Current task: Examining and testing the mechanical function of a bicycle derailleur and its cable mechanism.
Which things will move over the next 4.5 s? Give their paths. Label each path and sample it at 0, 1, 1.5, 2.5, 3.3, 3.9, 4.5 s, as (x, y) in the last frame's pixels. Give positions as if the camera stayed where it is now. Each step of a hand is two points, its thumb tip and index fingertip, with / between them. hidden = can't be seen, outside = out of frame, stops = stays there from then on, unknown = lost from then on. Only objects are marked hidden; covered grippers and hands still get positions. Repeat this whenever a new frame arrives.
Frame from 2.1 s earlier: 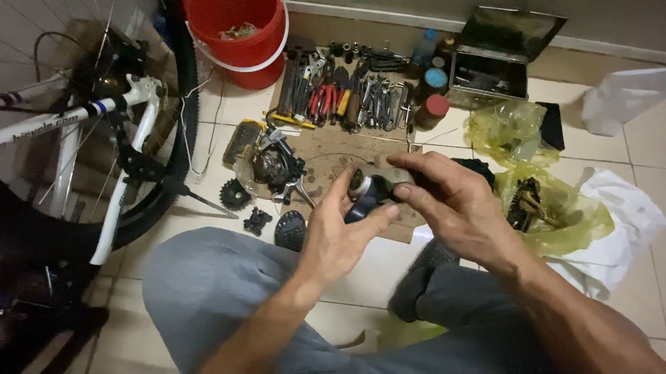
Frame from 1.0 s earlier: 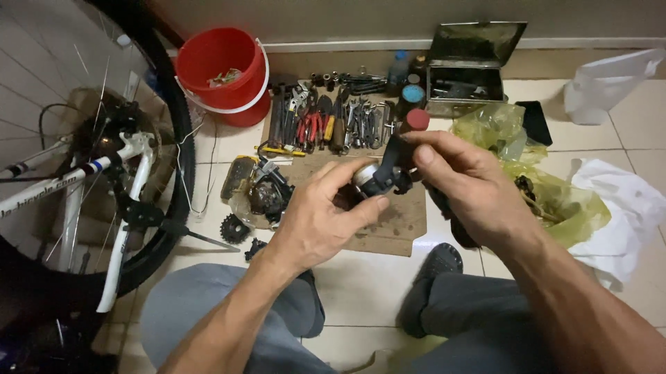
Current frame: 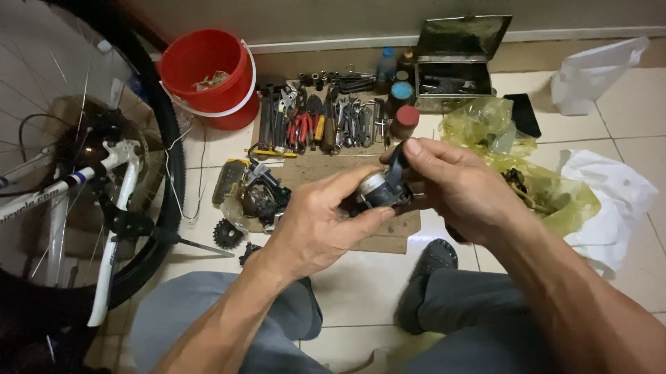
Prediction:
black and silver gear shifter: (385, 187) (388, 187) (396, 188) (402, 173) (410, 167) (410, 165) (422, 156)
thin steel shift cable: (354, 229) hidden hidden (358, 207) (354, 205) (369, 190) (380, 188)
left hand: (389, 214)/(384, 173) (378, 221)/(383, 168) (380, 219)/(388, 171) (360, 200)/(357, 209) (350, 205)/(358, 208) (393, 178)/(386, 144) (407, 16)/(404, 19)
right hand: (412, 141)/(388, 165) (417, 154)/(397, 162) (418, 156)/(401, 162) (420, 144)/(407, 151) (432, 141)/(420, 139) (421, 141)/(407, 141) (430, 128)/(429, 130)

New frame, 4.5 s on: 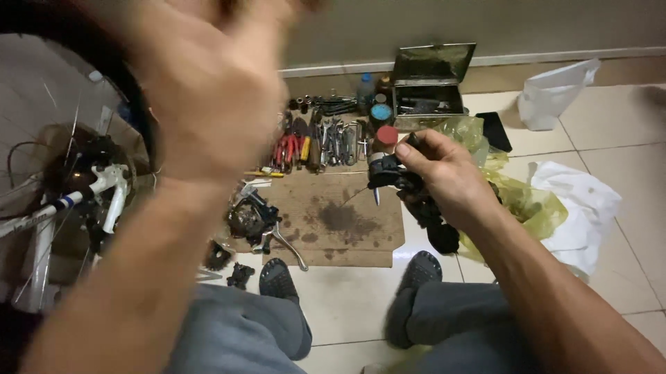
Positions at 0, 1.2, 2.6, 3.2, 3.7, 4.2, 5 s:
black and silver gear shifter: (390, 170) (398, 140) (385, 151) (383, 154) (392, 148) (422, 125) (514, 120)
thin steel shift cable: (349, 198) (307, 135) (271, 270) (240, 311) (292, 261) (332, 133) (327, 100)
left hand: (350, 57)/(349, 58) (380, 153)/(385, 144) (396, 188)/(375, 136) (392, 179)/(384, 139) (388, 170)/(376, 140) (348, 132)/(366, 135) (163, 62)/(178, 81)
right hand: (395, 145)/(395, 147) (406, 132)/(409, 119) (398, 139)/(397, 120) (400, 138)/(392, 121) (394, 142)/(393, 130) (423, 122)/(428, 114) (512, 110)/(513, 115)

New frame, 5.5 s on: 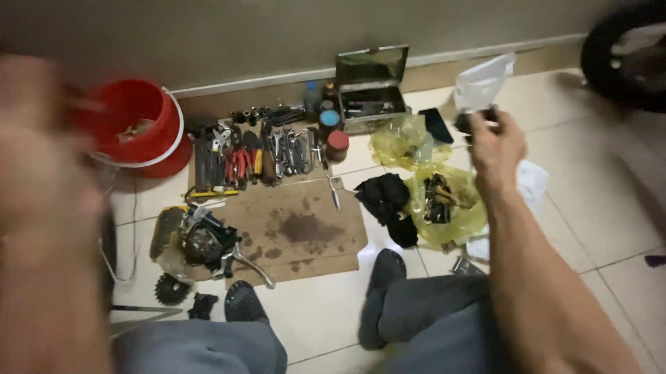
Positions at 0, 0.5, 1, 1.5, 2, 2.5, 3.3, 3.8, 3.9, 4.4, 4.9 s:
black and silver gear shifter: (473, 122) (427, 119) (393, 173) (359, 221) (343, 278) (345, 294) stops
thin steel shift cable: (281, 139) (297, 155) (337, 172) (282, 203) (231, 213) (272, 209) (247, 195) (219, 171) (196, 162) (258, 152) (248, 178)
left hand: (111, 77)/(127, 85) (274, 151)/(287, 152) (337, 167)/(351, 171) (286, 165)/(303, 166) (233, 169)/(253, 172) (287, 187)/(299, 198) (166, 117)/(201, 115) (113, 119)/(148, 111) (104, 121)/(118, 133) (237, 160)/(246, 155) (219, 151)/(239, 160)
right hand: (468, 112)/(477, 111) (443, 107)/(433, 98) (404, 146)/(377, 145) (357, 224)/(359, 216) (352, 283)/(343, 269) (329, 136)/(308, 147) (335, 246)/(316, 234) (393, 186)/(387, 181) (394, 169)/(395, 171) (324, 125)/(311, 129) (254, 196)/(241, 192)

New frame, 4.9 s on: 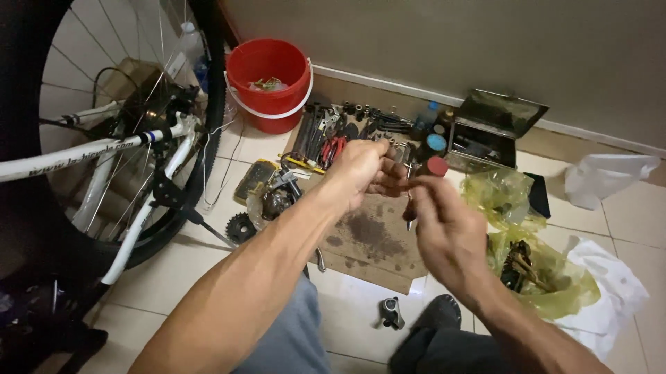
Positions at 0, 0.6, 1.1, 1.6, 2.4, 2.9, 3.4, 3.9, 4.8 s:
thin steel shift cable: (404, 171) (401, 170) (420, 170) (395, 159) (427, 176) (406, 149) (414, 161) (413, 164) (432, 178)
left hand: (380, 137)/(390, 152) (382, 137)/(388, 148) (404, 131)/(403, 145) (382, 117)/(380, 142) (415, 148)/(413, 164) (376, 116)/(395, 130) (402, 131)/(405, 157) (413, 147)/(417, 162) (425, 137)/(426, 161)
right hand: (419, 191)/(405, 182) (385, 223)/(380, 223) (436, 187)/(430, 187) (465, 224)/(449, 222) (440, 170)/(430, 167) (379, 211)/(375, 209) (489, 170)/(482, 182) (412, 179)/(413, 163) (427, 178)/(433, 180)

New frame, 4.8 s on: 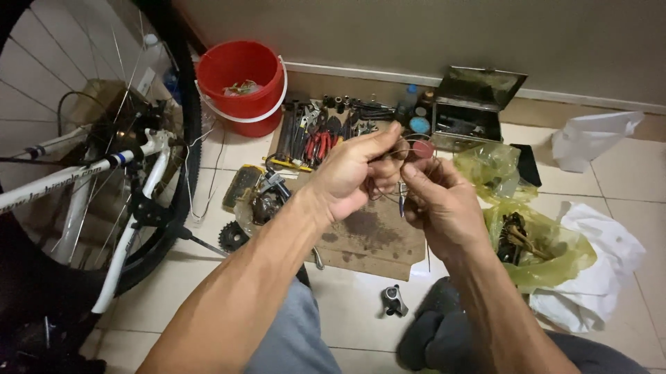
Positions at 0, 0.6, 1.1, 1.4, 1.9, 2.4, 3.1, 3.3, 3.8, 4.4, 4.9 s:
thin steel shift cable: (407, 165) (414, 153) (419, 166) (417, 173) (415, 181) (405, 153) (408, 161) (412, 162) (431, 170) (436, 184) (436, 203)
left hand: (394, 124)/(398, 149) (380, 109)/(393, 136) (398, 145)/(410, 144) (406, 142)/(416, 152) (409, 143)/(412, 154) (386, 122)/(405, 133) (390, 125)/(407, 140) (397, 128)/(411, 141) (409, 150)/(412, 144) (393, 157)/(388, 153) (422, 186)/(410, 145)
right hand: (403, 166)/(410, 166) (440, 158)/(426, 160) (449, 156)/(433, 161) (444, 155)/(433, 163) (442, 160)/(433, 160) (430, 174)/(447, 146) (429, 173)/(433, 157) (441, 165)/(434, 166) (459, 165)/(446, 178) (450, 210)/(437, 212) (457, 195)/(453, 215)

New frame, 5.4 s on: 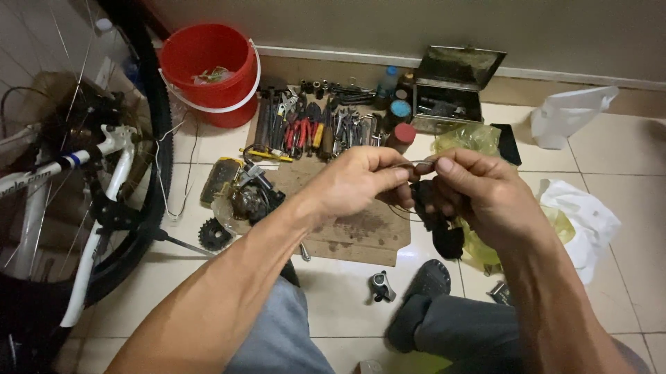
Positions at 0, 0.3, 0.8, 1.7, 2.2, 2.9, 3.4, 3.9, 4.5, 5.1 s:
thin steel shift cable: (412, 189) (422, 190) (429, 201) (440, 186) (435, 184) (422, 185) (414, 177) (422, 168) (372, 132) (418, 143)
left hand: (406, 175)/(416, 179) (405, 163)/(418, 164) (394, 165)/(406, 169) (419, 175)/(432, 172) (414, 155)/(426, 162) (416, 152)/(423, 162) (406, 145)/(414, 152) (403, 132)/(414, 138) (352, 102)/(372, 106) (404, 148)/(403, 152)
right hand: (440, 159)/(423, 171) (448, 158)/(435, 173) (440, 178)/(450, 196) (470, 147)/(440, 148) (462, 150)/(443, 143) (451, 160)/(436, 154) (474, 166)/(445, 145) (549, 120)/(445, 136) (414, 231)/(400, 238) (459, 158)/(442, 169)

